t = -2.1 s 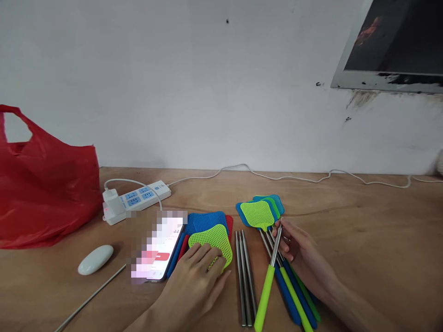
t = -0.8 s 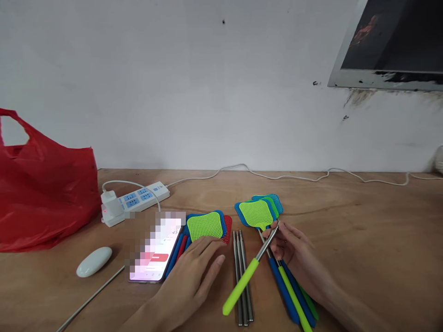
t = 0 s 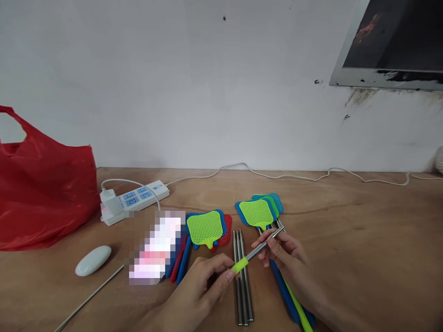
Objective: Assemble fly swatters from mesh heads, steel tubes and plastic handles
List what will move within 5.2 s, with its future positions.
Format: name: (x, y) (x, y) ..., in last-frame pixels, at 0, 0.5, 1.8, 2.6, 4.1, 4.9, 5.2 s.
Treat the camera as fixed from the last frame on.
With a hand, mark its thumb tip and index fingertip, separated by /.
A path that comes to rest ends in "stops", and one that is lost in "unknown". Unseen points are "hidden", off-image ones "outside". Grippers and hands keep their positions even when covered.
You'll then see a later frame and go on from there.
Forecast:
lime green plastic handle: (230, 272) (239, 275) (206, 260) (192, 270) (190, 256) (192, 242) (192, 242)
steel tube: (260, 247) (267, 250) (251, 234) (256, 227) (252, 239) (243, 249) (247, 243)
left hand: (238, 272)/(235, 287) (242, 276)/(239, 291) (214, 256)/(209, 271) (196, 252)/(184, 271) (202, 240)/(196, 244) (214, 259)/(209, 275) (212, 259)/(207, 280)
right hand: (267, 237)/(261, 243) (276, 238)/(269, 245) (265, 234)/(261, 239) (263, 233)/(262, 235) (260, 245)/(252, 238) (264, 241)/(261, 243) (283, 223)/(281, 228)

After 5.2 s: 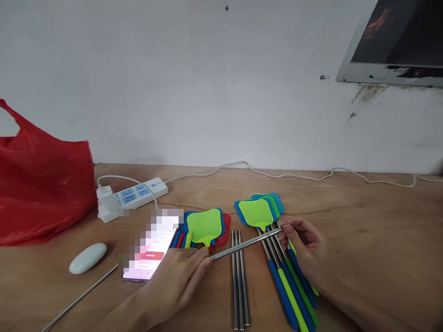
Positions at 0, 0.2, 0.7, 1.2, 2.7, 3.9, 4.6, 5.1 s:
steel tube: (246, 244) (248, 244) (239, 240) (237, 227) (243, 238) (272, 269) (263, 275) (263, 275)
left hand: (208, 260)/(203, 282) (207, 260)/(201, 281) (201, 254)/(198, 272) (202, 250)/(202, 264) (206, 258)/(209, 266) (226, 295)/(225, 295) (225, 302)/(239, 293) (229, 303)/(243, 285)
right hand: (284, 225)/(281, 229) (284, 223)/(281, 226) (281, 223)/(277, 222) (280, 233)/(275, 210) (284, 238)/(270, 221) (274, 221)/(270, 217) (269, 238)/(264, 240) (271, 246)/(273, 246)

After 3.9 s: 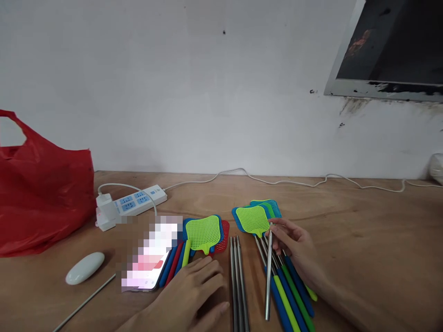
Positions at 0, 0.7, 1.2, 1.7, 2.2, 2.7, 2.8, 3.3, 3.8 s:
steel tube: (269, 272) (260, 278) stops
lime green mesh head: (253, 219) (253, 219) (253, 219) (258, 214) (276, 203) (296, 226) (292, 224) (280, 232) (289, 231)
lime green plastic handle: (286, 303) (286, 303) (286, 303) (290, 302) (290, 292) (221, 282) (223, 288) (214, 307) (215, 307)
steel tube: (269, 254) (269, 254) (269, 254) (275, 254) (284, 241) (262, 250) (259, 253) (246, 266) (249, 268)
left hand: (225, 302)/(225, 303) (224, 310)/(238, 300) (229, 311)/(242, 292) (230, 308)/(242, 292) (230, 304)/(239, 294) (217, 269)/(222, 296) (223, 280)/(221, 296) (230, 288)/(224, 290) (227, 292)/(222, 299)
right hand: (271, 226)/(268, 223) (266, 243)/(262, 246) (269, 252)/(271, 252) (271, 252)/(278, 257) (273, 221)/(272, 236) (266, 237)/(261, 244) (267, 236)/(259, 242) (261, 249)/(253, 249) (265, 248)/(259, 249)

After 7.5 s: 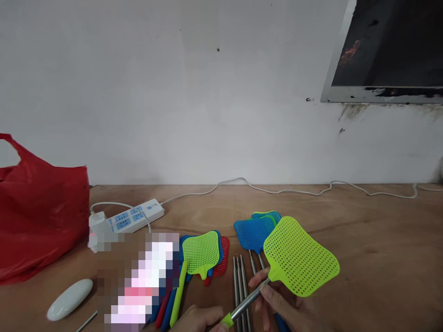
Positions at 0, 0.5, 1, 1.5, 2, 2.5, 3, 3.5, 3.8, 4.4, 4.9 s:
lime green mesh head: (300, 256) (305, 249) (286, 218) (257, 224) (243, 240) (226, 296) (221, 280) (224, 284) (230, 276) (203, 254) (203, 254)
lime green plastic handle: (225, 324) (228, 330) (203, 295) (191, 300) (189, 307) (193, 284) stops
steel tube: (248, 301) (255, 305) (278, 310) (292, 325) outside outside outside outside stops
right hand: (259, 286)/(249, 287) (263, 274)/(254, 285) (269, 251)/(270, 276) (265, 257)/(274, 286) (265, 263)/(274, 296) (264, 313)/(268, 317) (261, 303)/(278, 326) (267, 259)/(257, 268) (266, 262)/(252, 271) (269, 254)/(258, 264) (270, 253)/(273, 280)

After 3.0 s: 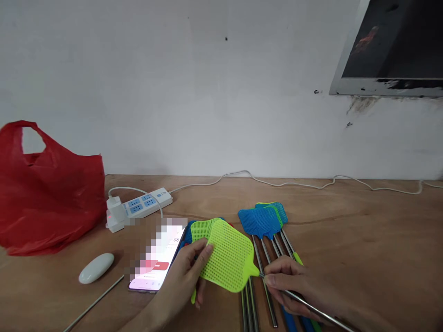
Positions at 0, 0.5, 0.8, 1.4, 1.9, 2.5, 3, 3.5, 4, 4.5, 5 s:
steel tube: (267, 294) (267, 294) (267, 294) (267, 294) (267, 294) (267, 294) (267, 294) (268, 286) stops
lime green mesh head: (227, 255) (230, 259) (235, 253) (210, 234) stops
steel tube: (309, 305) (307, 285) (305, 287) (308, 286) (307, 284) (263, 255) (262, 276) (266, 287) stops
blue mesh head: (256, 221) (256, 221) (256, 221) (256, 221) (256, 221) (256, 221) (256, 221) (256, 221) (256, 221) (256, 221) (270, 200)
blue plastic handle: (289, 320) (289, 320) (289, 320) (289, 320) (289, 320) (289, 320) (289, 320) (289, 320) (289, 320) (289, 320) (289, 289)
steel tube: (266, 253) (266, 253) (266, 253) (266, 253) (266, 253) (266, 253) (266, 253) (266, 253) (266, 253) (266, 253) (278, 238)
left hand: (215, 243)/(212, 261) (225, 257)/(225, 253) (217, 246)/(218, 230) (210, 240)/(212, 235) (204, 243)/(206, 241) (218, 264)/(225, 269) (229, 301)/(237, 305) (229, 308)/(244, 298) (230, 312)/(250, 285) (233, 317)/(255, 288) (233, 316)/(255, 288)
right hand: (263, 275)/(277, 294) (269, 240)/(259, 248) (268, 242)/(255, 251) (271, 236)/(260, 245) (272, 235)/(273, 258) (284, 228)/(276, 234) (265, 240)/(262, 227) (267, 256)/(254, 250) (269, 257)/(255, 255) (272, 258)/(278, 265) (274, 237)/(276, 242)

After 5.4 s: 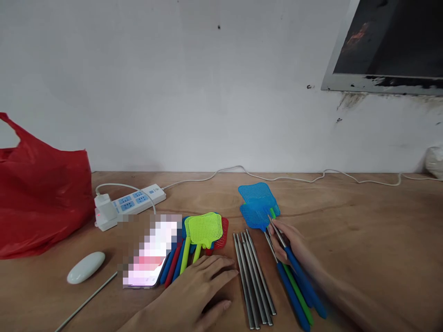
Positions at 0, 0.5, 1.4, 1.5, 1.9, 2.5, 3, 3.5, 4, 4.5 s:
blue mesh head: (258, 198) (274, 201) (275, 202) (275, 202) (285, 206) (293, 208) (289, 209) (304, 214) (317, 200) (302, 199)
blue plastic handle: (305, 281) (277, 289) (264, 292) (263, 293) (238, 273) (232, 267) (229, 267) (233, 269) (228, 270) (214, 260)
steel tube: (278, 234) (275, 238) (270, 244) (270, 244) (261, 240) (262, 239) (258, 238) (266, 243) (267, 236) (269, 247)
left hand: (228, 307)/(245, 281) (226, 297)/(241, 278) (226, 296)/(243, 283) (226, 296)/(243, 283) (227, 285)/(234, 291) (230, 273)/(221, 296) (231, 275)/(219, 290) (227, 276)/(221, 299) (224, 265)/(207, 303) (221, 265)/(214, 284)
right hand: (273, 218)/(271, 236) (272, 218)/(270, 231) (270, 221)/(267, 232) (271, 221)/(267, 232) (270, 224)/(262, 231) (271, 230)/(265, 236) (267, 231)/(257, 231) (269, 235)/(263, 243) (286, 219)/(284, 227) (280, 219)/(279, 232)

